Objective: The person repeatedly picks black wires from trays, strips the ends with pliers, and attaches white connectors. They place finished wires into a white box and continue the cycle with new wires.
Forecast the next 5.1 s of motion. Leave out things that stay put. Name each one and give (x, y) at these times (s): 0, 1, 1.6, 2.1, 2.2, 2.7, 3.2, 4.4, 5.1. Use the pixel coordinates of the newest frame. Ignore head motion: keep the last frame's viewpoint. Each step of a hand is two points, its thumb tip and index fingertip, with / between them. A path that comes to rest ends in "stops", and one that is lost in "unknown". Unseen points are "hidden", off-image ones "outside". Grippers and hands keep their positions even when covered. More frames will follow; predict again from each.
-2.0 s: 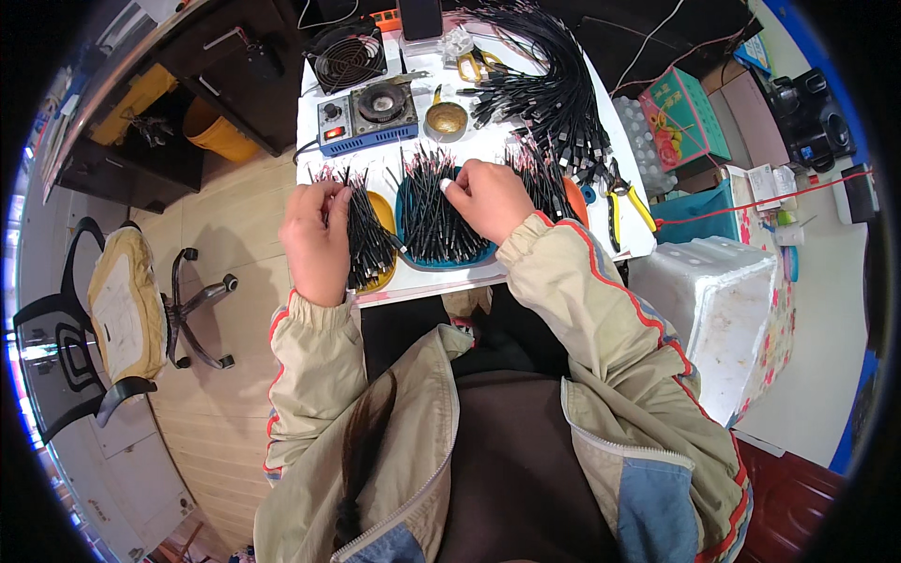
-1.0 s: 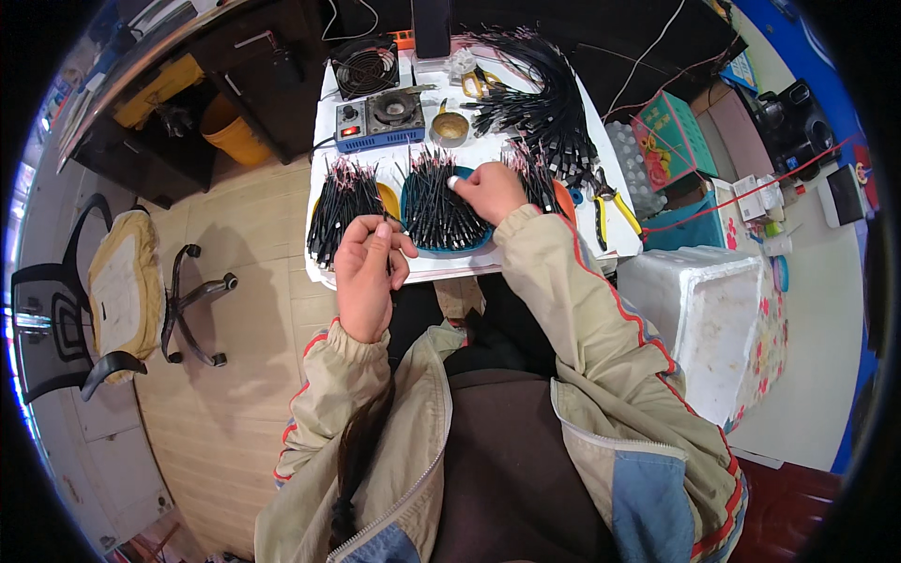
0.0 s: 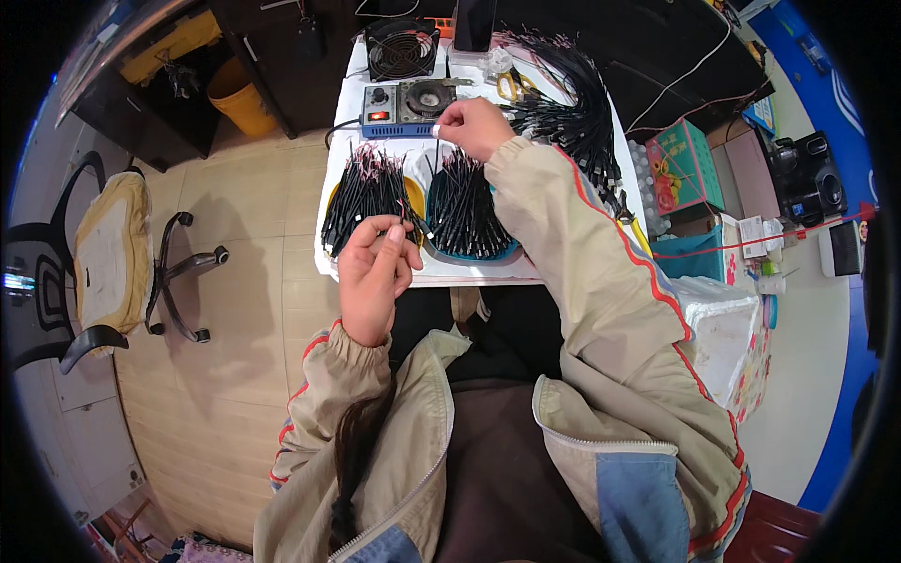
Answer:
short black cable: (405, 225) (507, 280) (525, 293) (516, 280) (517, 281) (519, 286) (520, 290) (523, 294) (531, 282)
short black cable: (436, 158) (533, 277) (532, 290) hidden hidden hidden hidden hidden hidden
yellow-handled wire stripper pliers: (626, 218) (626, 218) (626, 218) (619, 219) (617, 218) (625, 264) (572, 331) (559, 346) (569, 326)
left hand: (397, 227)/(409, 227) (500, 276)/(508, 273) (515, 297)/(521, 290) (510, 285)/(514, 282) (513, 286)/(516, 283) (512, 291)/(518, 287) (514, 296)/(520, 289) (515, 300)/(516, 297) (522, 284)/(531, 285)
right hand: (436, 134)/(441, 131) (548, 262)/(540, 254) (552, 279)/(541, 270) (605, 241)/(639, 225) (599, 246)/(633, 232) (619, 269)/(616, 277) (595, 405)/(541, 346) (577, 404)/(548, 375) (598, 374)/(559, 350)

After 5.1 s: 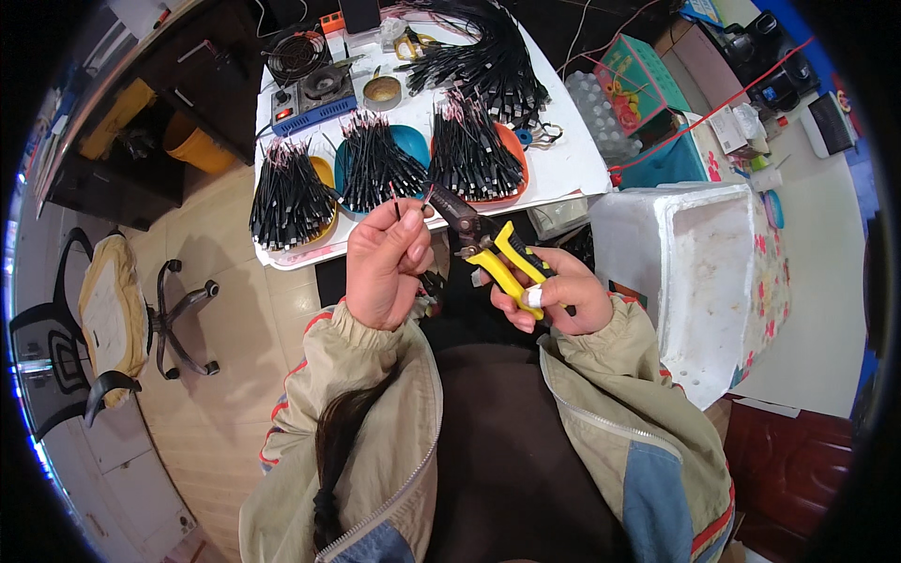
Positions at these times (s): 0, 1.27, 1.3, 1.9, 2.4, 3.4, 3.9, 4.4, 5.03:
short black cable: (422, 207) (443, 244) (443, 245) (443, 246) (431, 222) (394, 238) (415, 251) (432, 209) (437, 210)
short black cable: hidden hidden hidden hidden (494, 152) (469, 163) (456, 202) (439, 205) hidden
yellow-handled wire stripper pliers: (484, 245) (568, 154) stops
left hand: (410, 211)/(425, 211) (428, 247)/(438, 238) (428, 248)/(439, 239) (433, 251)/(446, 238) (426, 233)/(437, 222) (378, 198)/(387, 190) (400, 200)/(406, 190) (415, 209)/(430, 201) (432, 221)/(437, 207)
right hand: (535, 293)/(486, 277) (462, 231)/(453, 213) (461, 232)/(451, 214) (460, 230)/(454, 221) (491, 151)/(497, 145) (470, 150)/(477, 151) (467, 196)/(464, 188) (452, 189)/(454, 183) (455, 208)/(460, 202)

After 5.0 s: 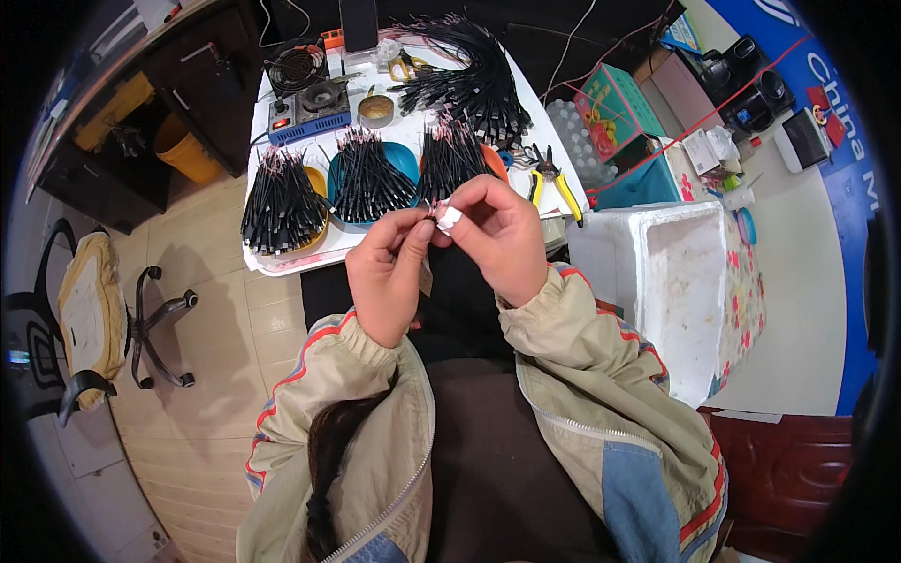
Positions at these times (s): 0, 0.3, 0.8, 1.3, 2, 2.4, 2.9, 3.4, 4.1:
short black cable: (429, 218) (432, 225) (414, 210) (394, 228) (354, 212) (355, 208) (382, 212) (389, 221) (367, 138)
long black USB cable: hidden hidden hidden hidden hidden hidden (505, 62) (504, 60) (376, 223)
left hand: (425, 227)/(429, 216) (420, 228)/(434, 224) (407, 213)/(422, 222) (384, 231)/(397, 234) (347, 215)/(360, 217) (348, 211)/(362, 213) (374, 216)/(390, 220) (381, 225)/(396, 226) (348, 103)/(372, 105)
right hand: (447, 216)/(452, 211) (450, 213)/(438, 213) (470, 119)/(465, 124) (418, 35)/(428, 32) (349, 33)/(394, 5) (417, 37)/(437, 29) (497, 78)/(506, 77) (488, 70)/(502, 72) (405, 280)/(404, 257)

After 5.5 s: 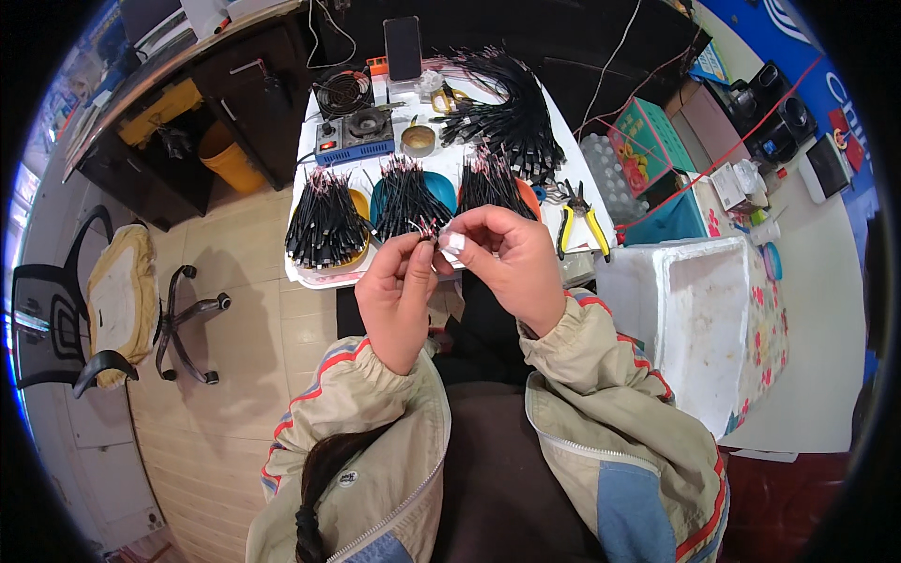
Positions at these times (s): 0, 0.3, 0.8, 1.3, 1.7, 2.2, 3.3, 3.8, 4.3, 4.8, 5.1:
short black cable: (429, 241) (437, 242) (458, 271) (462, 280) (458, 280) (447, 282) (445, 305) (448, 301) (450, 299) (451, 302) (447, 307)
left hand: (427, 250)/(432, 239) (435, 252)/(447, 243) (448, 277)/(468, 280) (452, 287)/(472, 289) (449, 281)/(471, 283) (442, 287)/(456, 294) (437, 305)/(446, 321) (442, 312)/(445, 306) (442, 312)/(445, 298) (443, 313)/(443, 298) (443, 316)/(448, 314)
right hand: (451, 239)/(448, 234) (454, 241)/(453, 233) (475, 256)/(452, 246) (463, 260)/(447, 258) (459, 262)/(450, 250) (449, 271)/(446, 249) (467, 304)/(458, 286) (468, 303)/(465, 288) (465, 301)/(457, 301) (461, 299)/(462, 296) (474, 306)/(468, 287)

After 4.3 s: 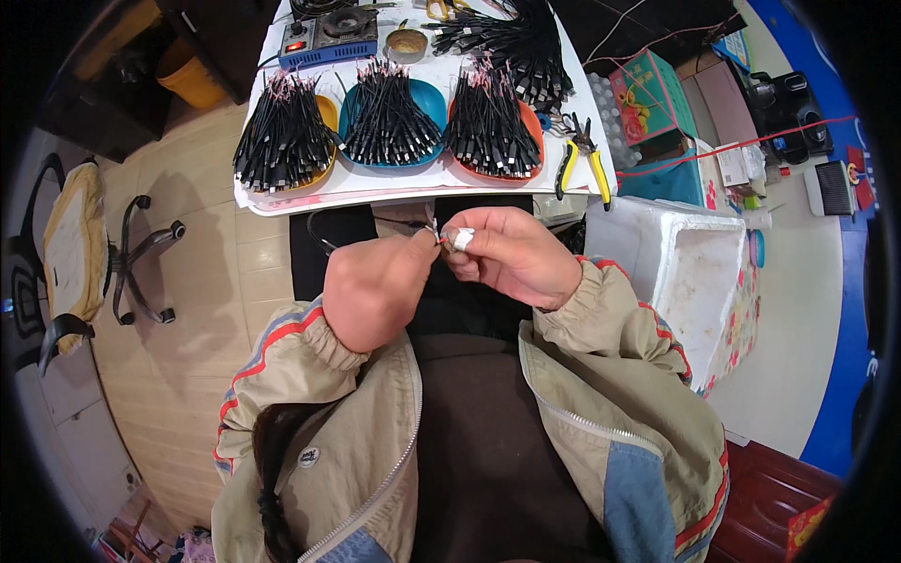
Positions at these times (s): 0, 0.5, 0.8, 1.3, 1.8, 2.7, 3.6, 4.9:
short black cable: (436, 238) (438, 242) (433, 249) (438, 253) (431, 276) (418, 266) (443, 278) (442, 278)
left hand: (425, 254)/(430, 236) (426, 256)/(429, 237) (427, 260)/(433, 257) (423, 268)/(431, 247) (422, 281)/(432, 283) (399, 269)/(410, 259) (423, 276)/(432, 269) (428, 272)/(440, 267)
right hand: (456, 243)/(444, 241) (451, 240)/(451, 236) (468, 251)/(463, 227) (459, 262)/(450, 253) (457, 282)/(453, 257) (450, 269)/(447, 243) (455, 273)/(452, 271) (458, 281)/(459, 265)

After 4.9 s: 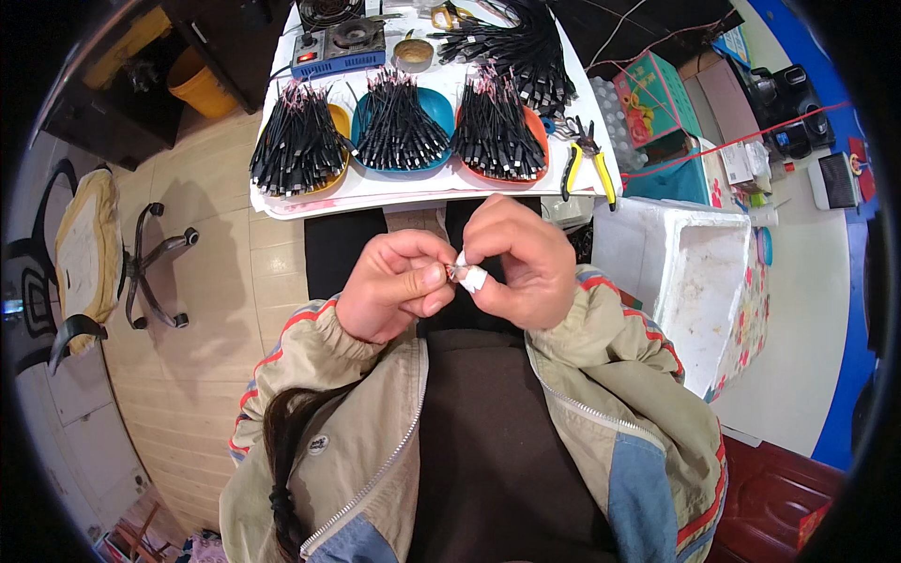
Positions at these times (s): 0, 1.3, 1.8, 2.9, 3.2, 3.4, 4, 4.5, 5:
short black cable: (452, 273) hidden hidden hidden hidden hidden (402, 43) (864, 315) (662, 284)
left hand: (438, 268)/(450, 263) (411, 61)/(409, 60) (408, 69)/(402, 68) (334, 42)/(333, 38) (335, 44)/(334, 41) (335, 44)/(333, 43) (394, 44)/(391, 42) (535, 96)/(530, 51) (378, 178)/(385, 160)
right hand: (467, 275)/(467, 259) (492, 177)/(485, 180) (486, 172)/(480, 174) (471, 210)/(467, 213) (466, 209)/(464, 211) (463, 212)/(461, 214) (443, 173)/(440, 135) unknown

